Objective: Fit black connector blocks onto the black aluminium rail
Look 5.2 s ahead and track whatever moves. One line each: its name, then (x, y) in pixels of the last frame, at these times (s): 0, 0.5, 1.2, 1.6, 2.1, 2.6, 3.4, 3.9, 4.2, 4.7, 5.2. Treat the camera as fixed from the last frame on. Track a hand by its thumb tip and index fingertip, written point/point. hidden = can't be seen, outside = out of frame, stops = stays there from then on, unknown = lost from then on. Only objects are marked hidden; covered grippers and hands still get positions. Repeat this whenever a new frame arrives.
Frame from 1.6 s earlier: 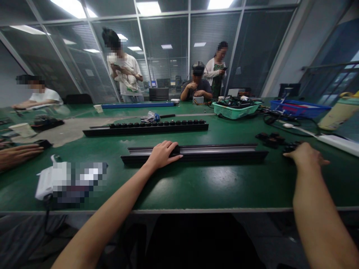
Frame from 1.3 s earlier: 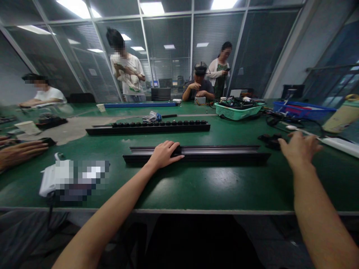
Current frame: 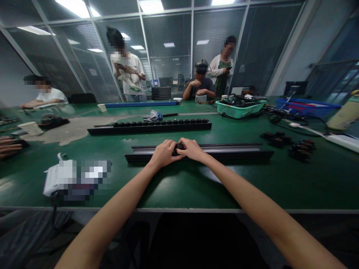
black connector block: (179, 148) (181, 147) (183, 147) (184, 147) (185, 146) (188, 146) (191, 146) (192, 146) (193, 146) (195, 146) (198, 145)
right hand: (177, 150)/(179, 147) (179, 150)/(180, 147) (179, 147)/(182, 146) (180, 147)/(183, 145) (182, 147)/(185, 145) (184, 147)/(187, 145) (186, 147)/(190, 144) (188, 146)/(192, 144) (188, 148)/(191, 146) (189, 147)/(193, 147) (192, 147)/(195, 146)

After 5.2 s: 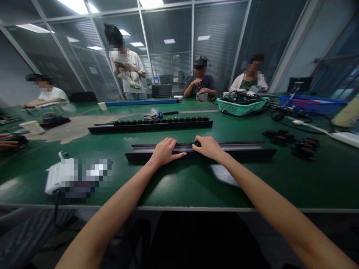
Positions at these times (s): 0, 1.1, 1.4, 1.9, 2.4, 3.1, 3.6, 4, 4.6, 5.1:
black connector block: (198, 143) (202, 144) (203, 143) (205, 143) (209, 143) (210, 143) (210, 143) (212, 143) (215, 143) (216, 142)
right hand: (193, 145)/(195, 144) (197, 145)/(201, 144) (198, 146)/(202, 144) (200, 145)/(204, 143) (204, 146)/(207, 143) (204, 146)/(207, 144) (205, 145)/(207, 144) (207, 145)/(209, 144) (209, 145)/(212, 144) (210, 145)/(213, 144)

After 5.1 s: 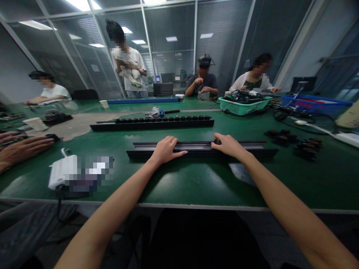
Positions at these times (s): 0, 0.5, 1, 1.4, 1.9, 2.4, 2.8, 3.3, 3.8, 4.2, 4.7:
black connector block: (218, 141) (219, 141) (221, 141) (222, 141) (224, 141) (227, 141) (228, 140) (232, 140) (233, 140) (236, 141) (238, 141)
right hand: (212, 144)/(214, 143) (213, 144)/(216, 143) (214, 145)/(217, 143) (216, 145)/(219, 143) (218, 145)/(220, 143) (220, 144)/(223, 143) (222, 144)/(225, 143) (226, 144)/(228, 142) (228, 144)/(231, 142) (229, 144)/(232, 142) (233, 144)/(235, 142)

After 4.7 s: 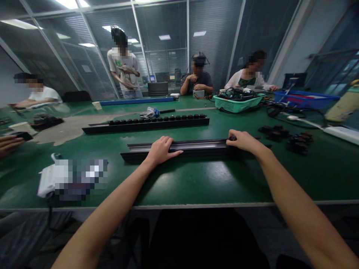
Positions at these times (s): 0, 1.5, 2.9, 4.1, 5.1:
black connector block: (233, 138) (238, 138) (247, 137) (259, 136) (272, 136)
right hand: (227, 142)/(230, 140) (232, 141)/(234, 141) (239, 141)/(244, 139) (250, 140)/(254, 139) (264, 139)/(269, 137)

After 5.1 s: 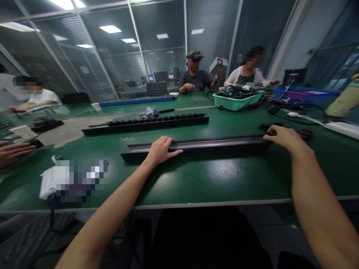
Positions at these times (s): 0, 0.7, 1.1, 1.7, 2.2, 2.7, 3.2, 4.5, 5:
black connector block: (271, 133) (302, 144) (326, 152) stops
left hand: (181, 151)/(174, 144) (181, 151)/(174, 144) (181, 151)/(174, 144) (181, 151)/(173, 143) (176, 151)/(174, 132) (173, 150)/(172, 134) (174, 150)/(169, 137) (176, 149)/(170, 141) (178, 150)/(171, 144)

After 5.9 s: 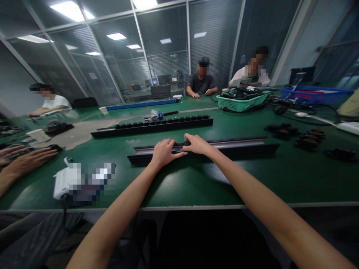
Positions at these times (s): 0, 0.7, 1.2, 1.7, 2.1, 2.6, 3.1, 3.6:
black connector block: (187, 143) (191, 143) (192, 143) (193, 143) (195, 143) (196, 143) (198, 143) (198, 142)
right hand: (184, 148)/(186, 143) (188, 148)/(189, 143) (187, 148)/(189, 145) (189, 147)/(190, 143) (190, 147)/(191, 144) (191, 147)/(193, 144) (193, 147)/(194, 144) (194, 147)/(196, 144)

